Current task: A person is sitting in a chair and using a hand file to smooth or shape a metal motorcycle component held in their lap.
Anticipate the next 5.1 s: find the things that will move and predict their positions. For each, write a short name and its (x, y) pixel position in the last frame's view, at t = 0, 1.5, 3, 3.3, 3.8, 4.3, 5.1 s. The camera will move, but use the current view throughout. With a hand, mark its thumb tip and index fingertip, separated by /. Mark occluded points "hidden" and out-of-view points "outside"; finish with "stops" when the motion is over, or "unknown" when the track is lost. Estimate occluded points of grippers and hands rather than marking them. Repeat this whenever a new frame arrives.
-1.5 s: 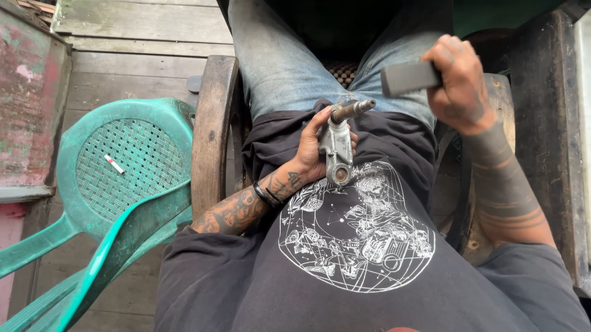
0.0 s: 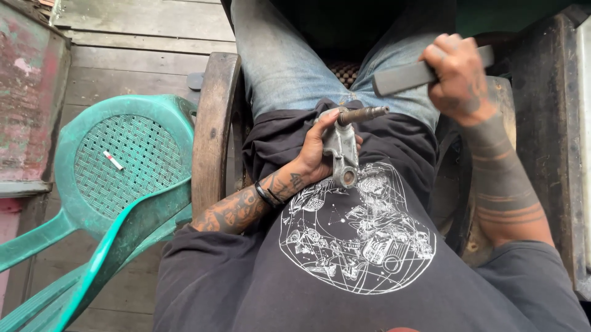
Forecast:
dark gray wire brush: (431, 72) (423, 100) (415, 85) (415, 87) (401, 93) (402, 106) (430, 79)
left hand: (335, 111)/(356, 122) (340, 121)/(357, 134) (333, 116)/(354, 125) (337, 117)/(355, 127) (350, 123)/(363, 133) (352, 120)/(373, 129) (354, 117)/(364, 132)
right hand: (434, 71)/(427, 66) (415, 81)/(413, 88) (406, 81)/(408, 83) (415, 81)/(412, 86) (401, 82)/(398, 86) (387, 93)/(398, 99) (414, 62)/(423, 74)

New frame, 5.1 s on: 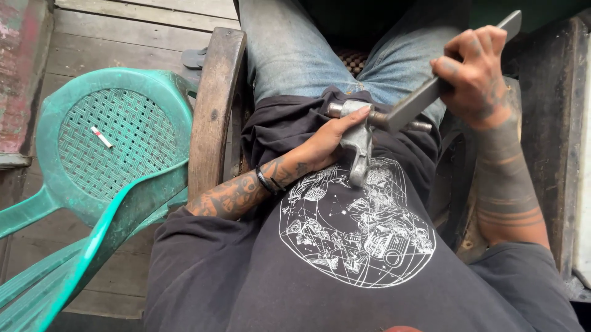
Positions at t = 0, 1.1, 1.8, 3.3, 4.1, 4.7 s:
silver metal suspension arm with shaft: (357, 137) (354, 137) (356, 140) (339, 104) (346, 129) (346, 126)
dark gray wire brush: (448, 76) (409, 94) (416, 85) (370, 107) (386, 123) (387, 116)
left hand: (366, 109)/(374, 125) (362, 109)/(370, 121) (368, 115)/(372, 136) (339, 100)/(335, 80) (340, 98)/(369, 103) (340, 97)/(370, 103)
right hand: (433, 56)/(441, 70) (393, 88)/(407, 93) (409, 77)/(407, 82) (363, 130)/(368, 121) (390, 100)/(396, 109) (393, 91)/(404, 98)

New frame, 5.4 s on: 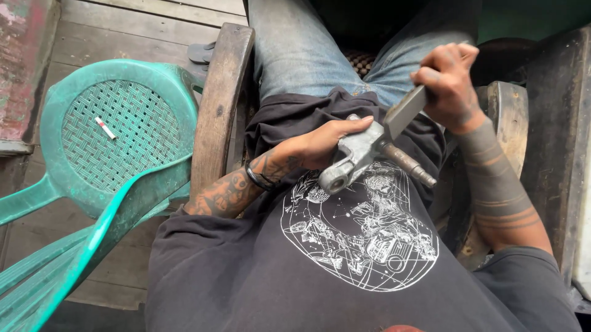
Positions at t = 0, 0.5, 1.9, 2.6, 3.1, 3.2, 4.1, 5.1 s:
silver metal suspension arm with shaft: (361, 148) (360, 151) (359, 149) (349, 93) (341, 81) (344, 88) (337, 89) (347, 113)
dark gray wire brush: (420, 95) (402, 113) (431, 95) (388, 88) (400, 94) (391, 94) (405, 71) (385, 89)
left hand: (373, 118)/(372, 147) (373, 122)/(373, 141) (372, 121)/(367, 158) (353, 89)/(357, 76) (349, 84)/(341, 65) (353, 99)/(338, 90) (348, 104)/(323, 89) (340, 89)/(358, 98)
right hand: (413, 74)/(415, 82) (396, 88)/(399, 110) (441, 78)/(427, 95) (378, 121)/(381, 110) (394, 116)/(398, 95) (383, 119)/(395, 89) (393, 92)/(413, 49) (409, 84)/(413, 35)

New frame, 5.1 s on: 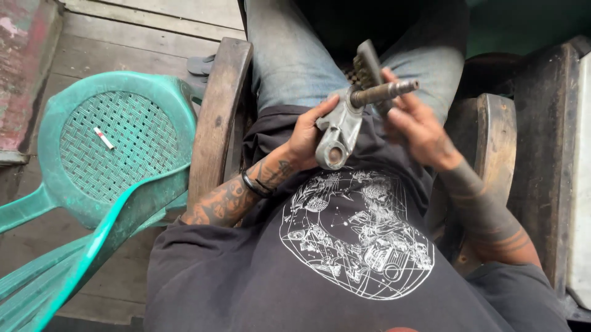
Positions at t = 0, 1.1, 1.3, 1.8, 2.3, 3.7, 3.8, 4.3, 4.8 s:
silver metal suspension arm with shaft: (344, 120) (350, 109) (304, 66) (338, 89) (349, 97) (332, 88) (328, 88) (335, 91) (346, 101)
dark gray wire brush: (381, 96) (395, 115) (404, 118) (382, 107) (403, 70) (412, 64) (397, 70) (405, 58) (393, 78)
left hand: (338, 96)/(355, 105) (365, 93)/(362, 99) (289, 66)/(303, 52) (350, 100)/(328, 89) (359, 111)/(337, 98) (335, 96)/(326, 79) (321, 84)/(321, 82) (336, 100)/(326, 80) (351, 114)/(336, 84)
right hand: (404, 91)/(407, 44) (398, 118)/(385, 75) (414, 135)/(406, 84) (375, 128)/(382, 88) (391, 90)/(404, 44) (399, 77)/(406, 30) (391, 87)/(395, 46) (407, 81)/(409, 46) (386, 97)/(394, 53)

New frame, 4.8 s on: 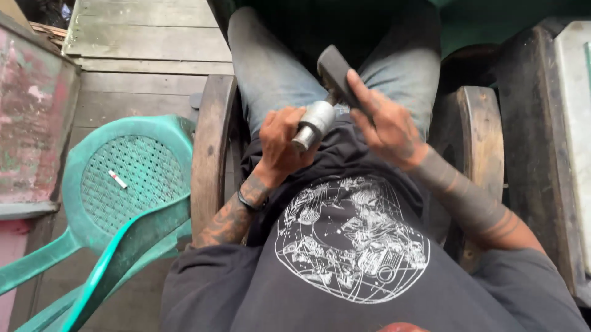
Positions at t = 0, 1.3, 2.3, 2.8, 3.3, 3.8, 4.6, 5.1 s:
silver metal suspension arm with shaft: (317, 121) (317, 120) (322, 134) (314, 131) (284, 107) (304, 113) (306, 115) (318, 118)
dark gray wire brush: (353, 94) (334, 104) (349, 106) (353, 112) (353, 134) (345, 123) (348, 118) (347, 103)
left hand: (323, 132)/(304, 107) (301, 104)/(320, 117) (312, 118)/(332, 118) (298, 112)/(322, 110) (271, 107)/(276, 98) (313, 126)/(303, 102) (317, 127)/(298, 117) (330, 131)/(308, 115)
right hand: (351, 112)/(348, 73) (334, 116)/(316, 98) (353, 117)/(339, 78) (364, 129)/(347, 89) (349, 154)/(335, 104) (348, 141)/(343, 101) (344, 138)/(344, 99) (342, 125)/(345, 78)

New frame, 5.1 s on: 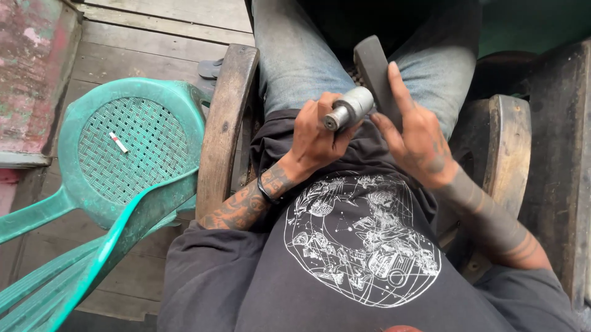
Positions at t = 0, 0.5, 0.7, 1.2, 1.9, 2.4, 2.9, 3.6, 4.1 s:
silver metal suspension arm with shaft: (352, 107) (323, 85) (301, 85) (324, 99) (344, 121) (354, 128) (353, 136) (360, 138) (350, 123)
dark gray wire brush: (386, 95) (376, 130) (413, 95) (417, 80) (423, 91) (397, 122) (418, 97) (446, 81) (462, 62)
left hand: (363, 122)/(341, 102) (323, 90)/(323, 78) (285, 81)/(290, 62) (306, 85)/(331, 95) (342, 110)/(340, 104) (346, 125)/(353, 109) (340, 127)/(352, 114) (352, 127)/(348, 132) (343, 114)/(339, 114)
right hand: (375, 118)/(391, 67) (375, 151)/(376, 105) (406, 112)/(418, 66) (409, 86)/(423, 68) (418, 105)/(421, 63) (383, 137)/(368, 118) (406, 111)/(394, 91) (432, 94)/(423, 68) (456, 74)/(467, 38)

